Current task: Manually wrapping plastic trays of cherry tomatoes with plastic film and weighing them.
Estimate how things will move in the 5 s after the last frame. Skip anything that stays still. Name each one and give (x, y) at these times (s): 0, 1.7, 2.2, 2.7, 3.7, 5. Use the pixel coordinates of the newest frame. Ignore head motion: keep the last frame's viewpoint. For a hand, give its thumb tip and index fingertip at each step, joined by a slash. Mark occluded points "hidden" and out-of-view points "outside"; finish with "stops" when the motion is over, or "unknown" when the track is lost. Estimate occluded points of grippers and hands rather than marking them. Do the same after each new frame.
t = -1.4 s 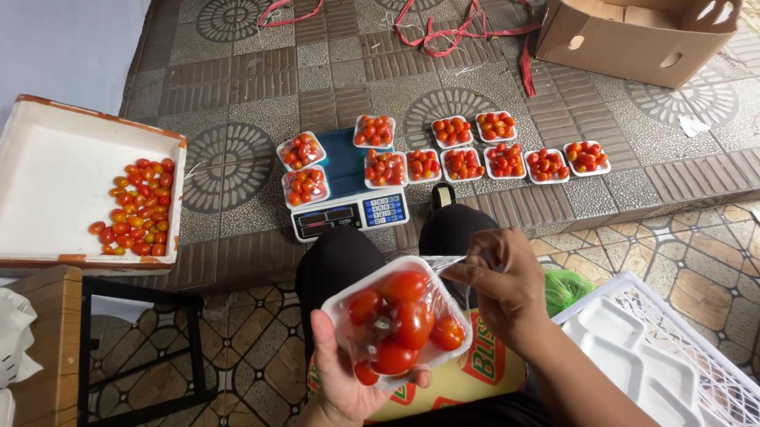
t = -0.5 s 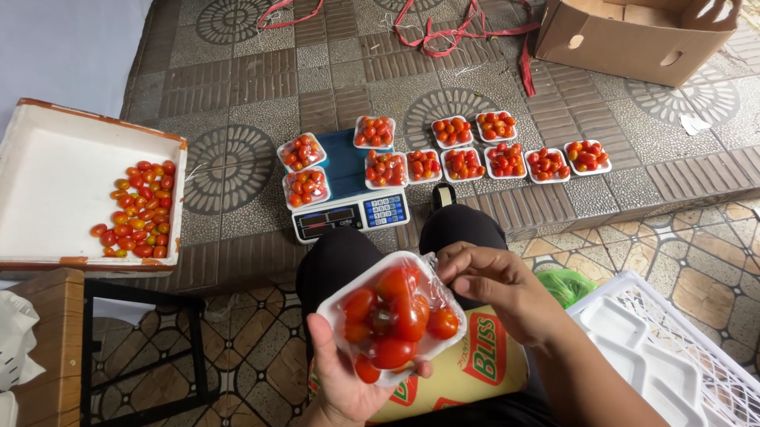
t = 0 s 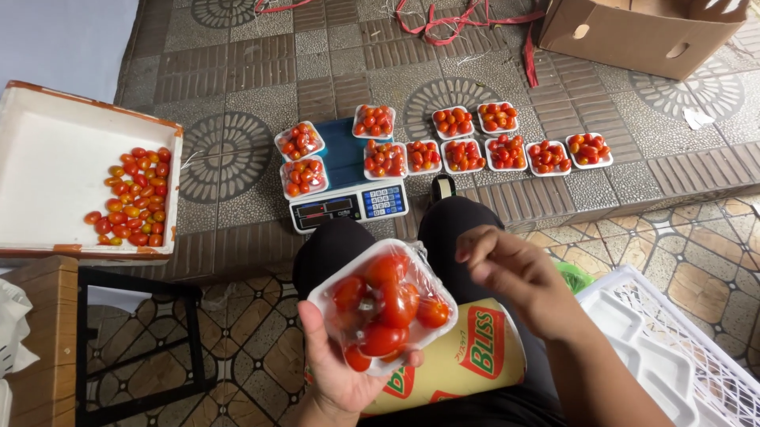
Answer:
film-wrapped tray of cherry tomatoes: (382, 307) (393, 312) (382, 300) (388, 309) (412, 325) (425, 321)
left hand: (305, 307)/(377, 274) (321, 317)/(398, 280) (329, 352)/(409, 309) unknown
right hand: (474, 273)/(472, 268) (449, 264)/(451, 275) (449, 224)/(455, 240) (463, 218)/(464, 234) (416, 260)/(424, 276) (395, 311)/(401, 272)

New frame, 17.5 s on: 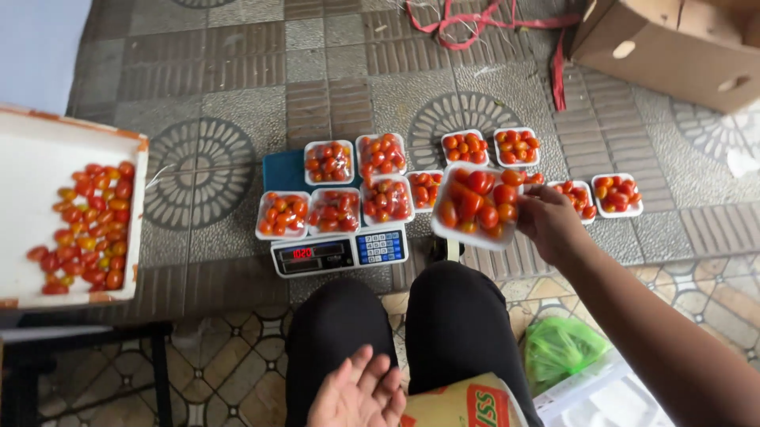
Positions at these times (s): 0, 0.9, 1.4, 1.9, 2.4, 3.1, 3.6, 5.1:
open white tray of cherry tomatoes: (477, 204) outside outside outside outside stops
left hand: (345, 365)/(368, 353) (343, 425)/(402, 387) (321, 426)/(380, 381) (325, 422)/(389, 384) outside/(400, 391) outside/(392, 395) stops
right hand: (519, 202)/(516, 195) (474, 377)/(465, 368) outside outside outside outside/(471, 417) outside outside

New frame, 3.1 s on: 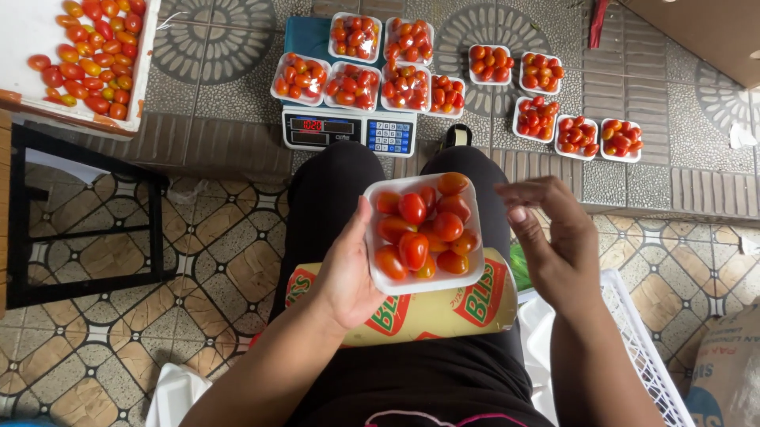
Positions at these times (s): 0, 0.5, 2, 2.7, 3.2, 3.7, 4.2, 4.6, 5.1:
right hand: (505, 212)/(494, 191) (443, 247)/(472, 227) (469, 248)/(484, 234) (468, 244)/(480, 233) (475, 243)/(477, 233) (473, 245)/(479, 241) (475, 249)/(484, 249) (505, 239)/(499, 227) (475, 208)/(448, 192)

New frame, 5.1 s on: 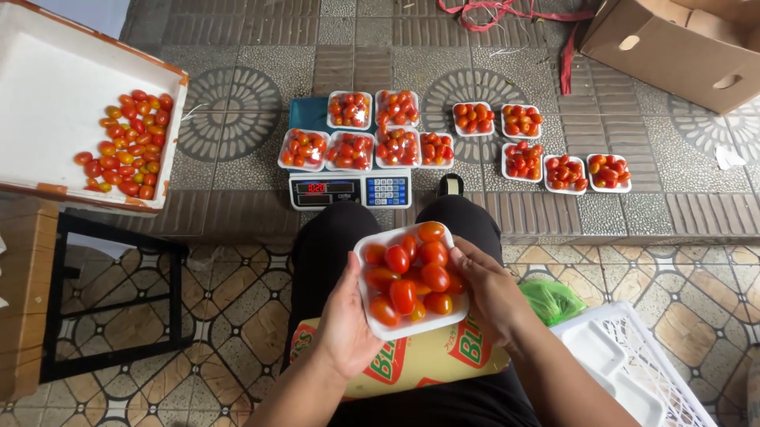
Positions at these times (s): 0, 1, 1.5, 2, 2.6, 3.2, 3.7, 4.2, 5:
open white tray of cherry tomatoes: (411, 279) (563, 271) (531, 272) (515, 274) (547, 275) (549, 278) (545, 277) (552, 284) (553, 288)
yellow Bliss plastic film roll: (400, 358) (394, 341) (417, 346) (436, 351) (395, 360) (392, 354) stops
left hand: (353, 253)/(408, 243) (402, 344)/(420, 315) unknown
right hand: (452, 250)/(429, 237) (612, 272)/(563, 244) (586, 272)/(577, 247) (569, 272)/(559, 255) (597, 272)/(575, 255) (595, 275)/(561, 248) (591, 275)/(566, 251) (601, 283)/(579, 263) (604, 288)/(585, 276)

